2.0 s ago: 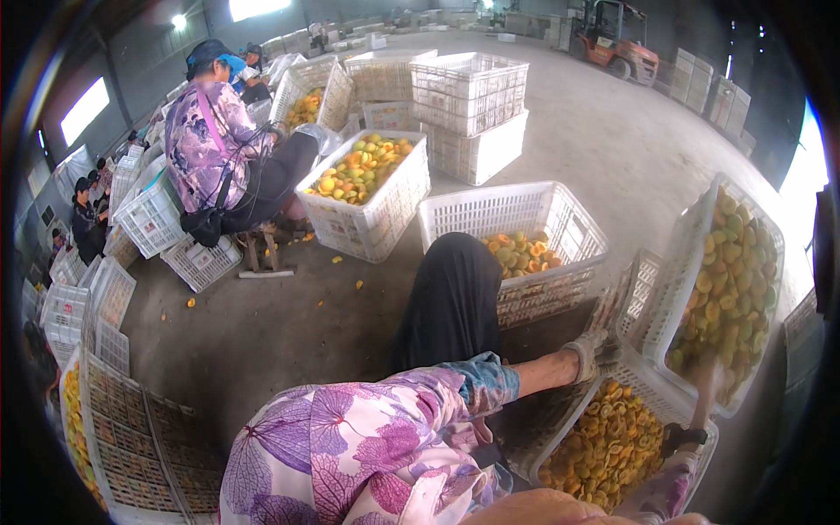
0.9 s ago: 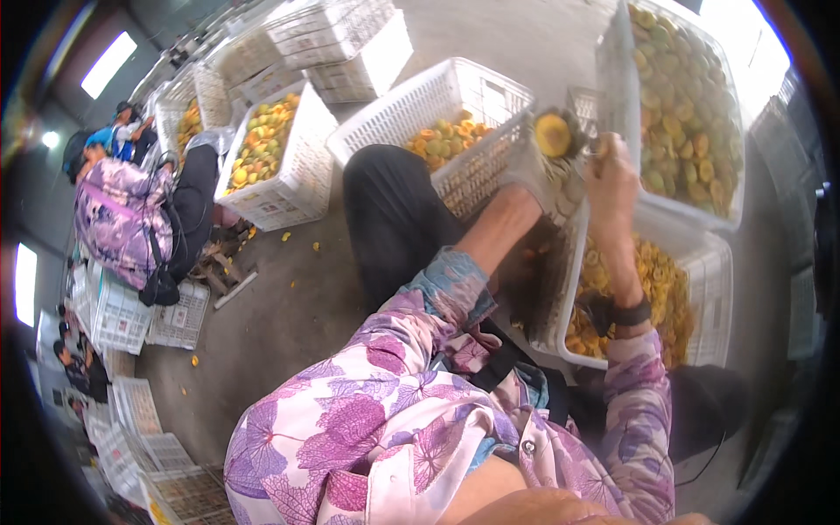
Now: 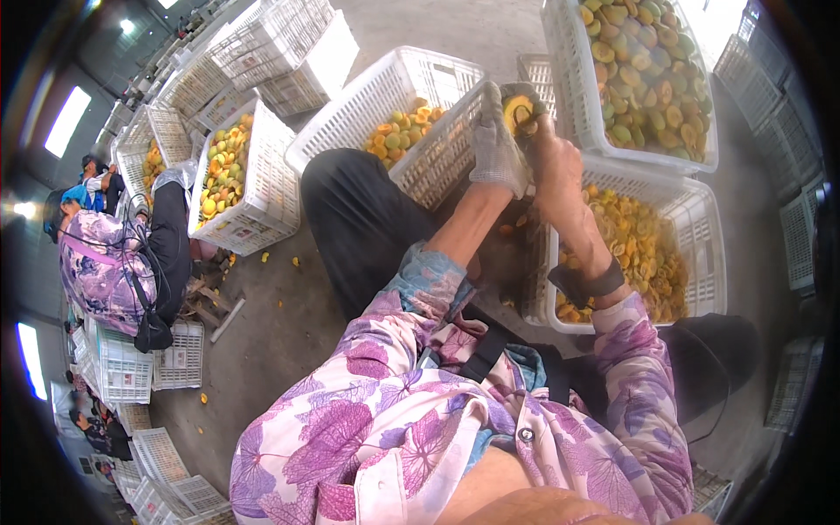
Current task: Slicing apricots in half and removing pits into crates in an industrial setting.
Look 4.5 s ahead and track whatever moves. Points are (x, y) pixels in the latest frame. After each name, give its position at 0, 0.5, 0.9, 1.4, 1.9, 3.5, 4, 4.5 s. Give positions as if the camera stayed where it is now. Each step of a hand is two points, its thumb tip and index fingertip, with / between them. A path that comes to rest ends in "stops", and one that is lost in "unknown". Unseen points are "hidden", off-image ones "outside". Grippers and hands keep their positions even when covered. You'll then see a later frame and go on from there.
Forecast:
small metal pitting knife: (530, 122) (555, 159) (561, 151) (569, 141) (576, 130) (579, 165) (573, 180) (588, 160)
yellow apricot half: (517, 112) (552, 145) (555, 161) hidden hidden hidden hidden hidden
orange apricot half: hidden hidden hidden hidden (562, 118) (565, 148) (571, 158) (495, 100)
left hand: (489, 83)/(520, 93) (542, 107)/(564, 137) (539, 126)/(554, 129) (496, 120)/(514, 118) (541, 106)/(561, 107) (540, 101)/(573, 130) (556, 110)/(576, 133) (470, 93)/(487, 85)
right hand: (537, 145)/(539, 129) (566, 190)/(571, 179) (635, 224)/(631, 211) (661, 120)/(667, 124) (578, 138)/(585, 125) (572, 191)/(579, 171) (570, 215)/(573, 207) (655, 221)/(654, 215)

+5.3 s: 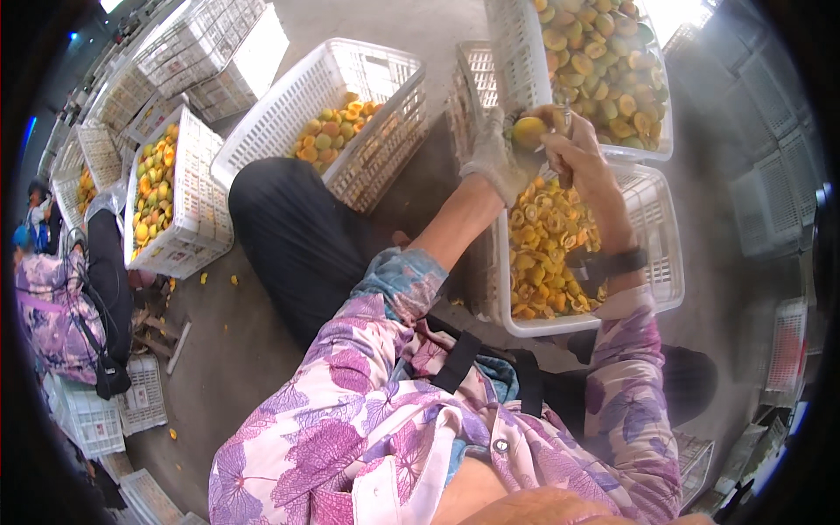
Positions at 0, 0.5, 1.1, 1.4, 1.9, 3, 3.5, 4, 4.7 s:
small metal pitting knife: (564, 122) (538, 122) (524, 144) (528, 169) hidden (537, 146) (555, 138) (546, 142) (533, 186)
yellow-green apricot half: (529, 131) (520, 115) (516, 129) (524, 139) (535, 162) hidden hidden hidden hidden
orange apricot half: hidden hidden hidden hidden hidden (520, 117) (530, 126) (536, 133) (531, 162)
left hand: (511, 102)/(533, 101) (499, 88)/(522, 92) (510, 100)/(526, 119) (521, 101)/(536, 136) (509, 114)/(529, 125) (496, 94)/(520, 96) (516, 100)/(528, 96) (517, 99)/(543, 111) (525, 117)/(541, 156)
right hand: (548, 133)/(539, 117) (541, 154)/(550, 130) (524, 164)/(526, 149) (526, 194)/(527, 193) (605, 248)/(606, 245) (537, 167)/(541, 168) (552, 154)/(562, 154) (530, 158)/(551, 148) (532, 222)/(539, 226)

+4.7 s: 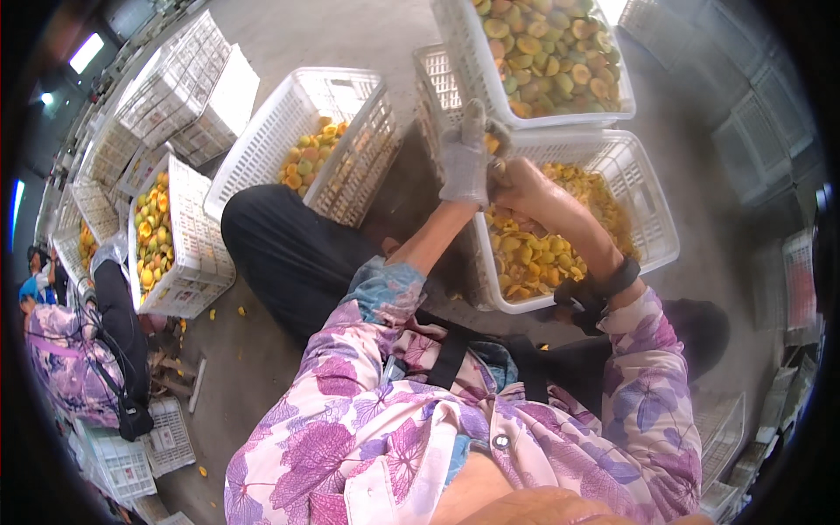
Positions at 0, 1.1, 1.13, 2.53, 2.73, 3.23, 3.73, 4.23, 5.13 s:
small metal pitting knife: (499, 165) hidden hidden hidden (475, 141) (492, 139) (490, 167) hidden hidden
yellow apricot half: hidden hidden hidden (447, 117) (456, 123) (478, 123) (479, 149) (492, 142) hidden
left hand: (475, 102)/(499, 135) (410, 124)/(425, 121) (416, 126)/(432, 123) (437, 95)/(454, 98) (434, 96)/(461, 105) (455, 96)/(484, 109) (454, 104)/(481, 136) (449, 103)/(468, 117) (427, 144)/(441, 136)
right hand: (504, 200)/(513, 203) (599, 95)/(598, 80) (597, 93)/(597, 79) (476, 138)/(480, 118) (470, 164)/(468, 158) (491, 163)/(490, 144) (487, 194)/(488, 183) (522, 189)/(519, 177) (583, 114)/(589, 102)

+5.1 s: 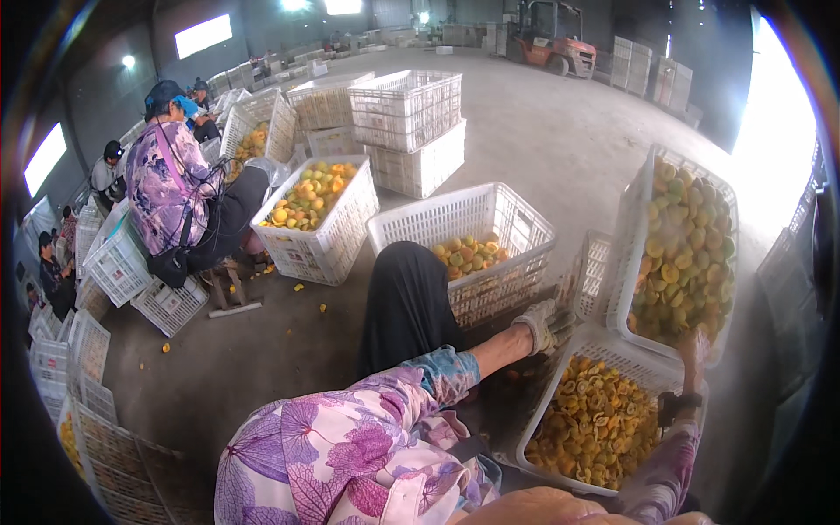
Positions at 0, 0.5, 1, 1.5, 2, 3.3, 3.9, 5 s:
small metal pitting knife: hidden hidden (602, 330) (572, 317) (610, 310) (610, 341) (616, 343) hidden
pale green apricot half: hidden hidden (583, 349) (573, 281) (593, 284) (610, 329) (620, 329) (549, 260)
left hand: (551, 306)/(564, 306) (562, 313)/(570, 315) (593, 329)/(602, 328) (560, 247)/(587, 273) (587, 249)/(609, 266) (625, 274)/(627, 306) (639, 285)/(631, 332) (604, 245)/(602, 256)
right hand: (675, 344)/(685, 335) (664, 349)/(674, 332) (593, 344)/(603, 325) (559, 339)/(559, 338) (599, 319)/(617, 305) (591, 354)/(593, 342) (602, 344)/(610, 327) (663, 349)/(666, 343)

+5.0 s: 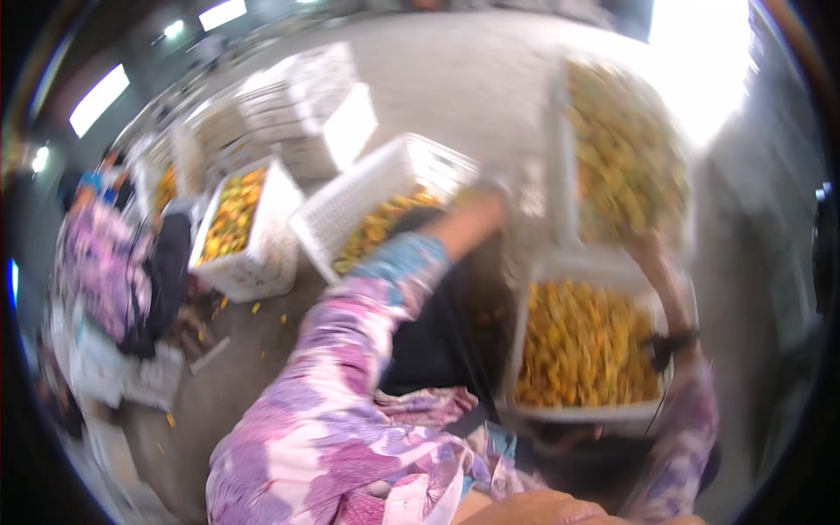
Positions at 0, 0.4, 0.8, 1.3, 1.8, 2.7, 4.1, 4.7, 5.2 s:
small metal pitting knife: hidden hidden hidden (565, 215) (544, 211) hidden (541, 265) hidden hidden
orange apricot half: hidden hidden hidden (521, 192) (539, 206) hidden (544, 242) (488, 182) hidden
left hand: (523, 164)/(525, 174) (521, 194)/(531, 204) (539, 198)/(554, 203) (500, 166)/(521, 166) (526, 169)/(544, 183) (527, 174)/(543, 190) (541, 188)/(550, 219) (489, 151)/(478, 152) (528, 186)/(533, 197)
right hand: (620, 247)/(621, 240) (606, 218)/(610, 211) (620, 216)/(627, 210) (553, 222)/(563, 208) (540, 231)/(547, 227) (535, 237)/(536, 235) (529, 275)/(534, 265) (599, 309)/(599, 307) (605, 202)/(611, 189)

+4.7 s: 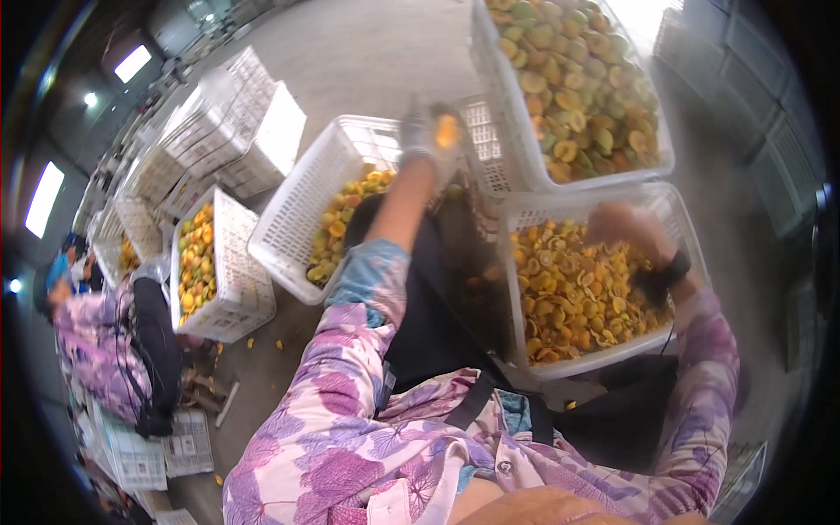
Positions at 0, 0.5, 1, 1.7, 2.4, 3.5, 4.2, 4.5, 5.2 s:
small metal pitting knife: hidden hidden hidden (518, 142) (506, 146) hidden hidden (512, 129) (480, 140)
yellow apricot half: hidden hidden hidden (493, 117) (494, 139) hidden hidden hidden hidden
orange apricot half: hidden hidden hidden hidden hidden hidden (545, 139) (459, 132) (467, 132)
left hand: (438, 98)/(427, 102) (491, 124)/(500, 134) (503, 131)/(534, 146) (508, 126)/(512, 112) (470, 108)/(498, 120) (387, 94)/(378, 98) (488, 136)/(514, 141) (438, 113)/(462, 106) (445, 108)/(467, 113)
right hand: (599, 238)/(599, 236) (580, 123)/(583, 109) (604, 115)/(607, 109) (522, 161)/(527, 154) (516, 166)/(517, 160) (627, 158)/(624, 139) (558, 137)/(555, 126) (509, 143)/(513, 125) (483, 165)/(487, 153)

